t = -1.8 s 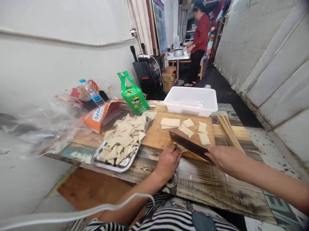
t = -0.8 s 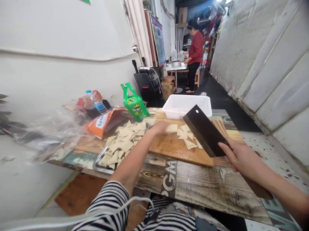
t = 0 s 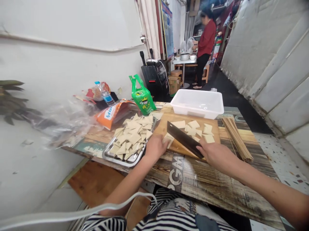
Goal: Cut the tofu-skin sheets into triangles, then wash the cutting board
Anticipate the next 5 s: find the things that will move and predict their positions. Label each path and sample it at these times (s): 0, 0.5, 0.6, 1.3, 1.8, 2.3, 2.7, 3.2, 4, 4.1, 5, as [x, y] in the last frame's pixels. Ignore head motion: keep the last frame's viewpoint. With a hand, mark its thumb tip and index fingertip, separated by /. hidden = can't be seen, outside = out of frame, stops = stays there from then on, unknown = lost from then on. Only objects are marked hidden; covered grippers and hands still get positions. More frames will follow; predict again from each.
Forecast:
black cleaver with wooden handle: [186, 140] [182, 139] [181, 138] [194, 142] [193, 144] [196, 140] [214, 131] [195, 136] [182, 142] [180, 141] [212, 129]
small tofu-skin square: hidden hidden hidden [180, 144] [179, 144] [181, 145] [187, 135] hidden hidden hidden hidden
small tofu-skin square: hidden hidden hidden [171, 132] [171, 132] [171, 132] [171, 136] [171, 141] [169, 142] [169, 141] hidden
left hand: [169, 140]/[163, 140] [170, 144]/[164, 144] [170, 144]/[164, 144] [178, 148]/[179, 151] [177, 150]/[180, 149] [182, 148]/[183, 149] [181, 139]/[182, 136] [174, 146]/[172, 136] [170, 145]/[171, 145] [170, 145]/[171, 145] [175, 130]/[179, 122]
right hand: [199, 147]/[201, 148] [193, 143]/[197, 144] [192, 142]/[195, 144] [207, 148]/[212, 151] [206, 149]/[212, 152] [210, 147]/[215, 148] [227, 143]/[232, 148] [207, 144]/[209, 149] [191, 146]/[195, 148] [190, 146]/[194, 148] [222, 140]/[222, 147]

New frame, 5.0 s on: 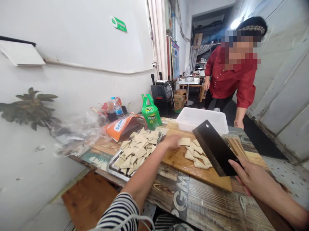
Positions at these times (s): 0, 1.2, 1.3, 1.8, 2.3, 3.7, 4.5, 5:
black cleaver with wooden handle: [217, 149] [193, 156] [193, 156] [195, 160] [191, 154] [188, 159] [203, 144] [194, 153]
rectangular tofu-skin sheet: [183, 141] hidden hidden [177, 157] [174, 155] hidden hidden hidden
right hand: [228, 162]/[228, 169] [204, 165]/[206, 168] [204, 166]/[206, 168] [206, 168]/[205, 170] [201, 160]/[204, 164] [199, 165]/[203, 168] [214, 157]/[217, 163] unknown

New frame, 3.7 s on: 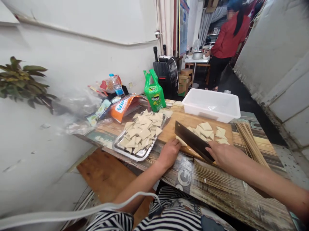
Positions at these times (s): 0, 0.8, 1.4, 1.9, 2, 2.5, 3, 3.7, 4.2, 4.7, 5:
black cleaver with wooden handle: [195, 142] [214, 128] [203, 136] [193, 144] [186, 144] [195, 134] [192, 138] [188, 138] [230, 115] [256, 129] [264, 135]
small tofu-skin square: hidden hidden hidden [159, 123] [155, 124] [178, 138] [177, 139] [178, 138] [181, 126] [183, 125] hidden
left hand: [180, 146]/[182, 147] [174, 133]/[174, 137] [192, 136]/[190, 133] [159, 125]/[160, 119] [156, 126]/[156, 120] [176, 136]/[176, 131] [176, 142]/[177, 142] [176, 142]/[177, 143] [177, 131]/[178, 134] [196, 141]/[200, 135] [194, 128]/[196, 123]
right hand: [207, 148]/[211, 151] [225, 141]/[227, 147] unknown

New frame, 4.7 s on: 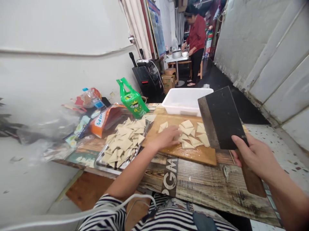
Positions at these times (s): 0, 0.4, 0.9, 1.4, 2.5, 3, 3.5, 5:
black cleaver with wooden handle: [223, 120] [231, 124] [238, 127] [217, 126] hidden hidden [240, 133] [168, 142]
rectangular tofu-skin sheet: hidden hidden hidden hidden hidden hidden [184, 98] [156, 148]
left hand: [178, 141]/[182, 134] [176, 128]/[177, 123] [191, 126]/[190, 121] [170, 130]/[170, 128] [191, 113]/[191, 114] unknown
right hand: [231, 138]/[237, 150] [236, 140]/[240, 152] [243, 143]/[245, 156] [226, 145]/[231, 158] unknown

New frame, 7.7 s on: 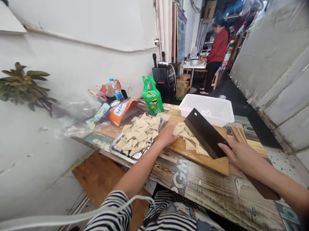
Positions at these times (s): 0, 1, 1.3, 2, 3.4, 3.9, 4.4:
black cleaver with wooden handle: [207, 134] [183, 142] [182, 141] [204, 126] hidden hidden [255, 141]
small tofu-skin square: [177, 130] [170, 140] [169, 140] [174, 136] hidden hidden hidden
rectangular tofu-skin sheet: hidden hidden hidden hidden hidden [198, 115] [198, 99]
left hand: [178, 135]/[178, 127] [169, 143]/[171, 143] [169, 144]/[171, 143] [173, 138]/[174, 131] [195, 115]/[192, 113] [195, 117]/[197, 117] [199, 103]/[197, 104]
right hand: [219, 144]/[222, 150] [193, 147]/[195, 151] [192, 146]/[194, 151] [215, 138]/[219, 145] unknown

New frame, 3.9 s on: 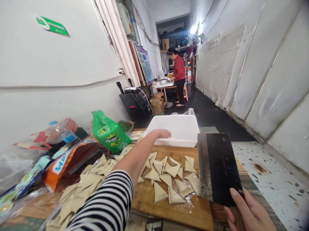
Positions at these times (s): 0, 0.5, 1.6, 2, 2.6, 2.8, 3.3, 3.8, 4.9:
black cleaver with wooden handle: hidden [223, 167] [150, 201] [146, 202] [137, 181] [146, 173] [165, 183] [170, 201] [161, 208]
rectangular tofu-skin sheet: [170, 136] [160, 124] [130, 199] [129, 201] hidden hidden hidden hidden hidden
small tofu-skin square: hidden hidden hidden hidden [141, 201] [151, 198] [150, 197] [152, 197] [148, 198]
small tofu-skin square: hidden hidden hidden hidden hidden [135, 177] [128, 191] stops
left hand: [167, 140]/[170, 139] [161, 128]/[161, 128] [131, 208]/[129, 193] [129, 210]/[127, 191] [137, 211]/[141, 190] [146, 209]/[152, 188] [131, 194]/[132, 180] [147, 209]/[148, 206] [143, 209]/[147, 208]

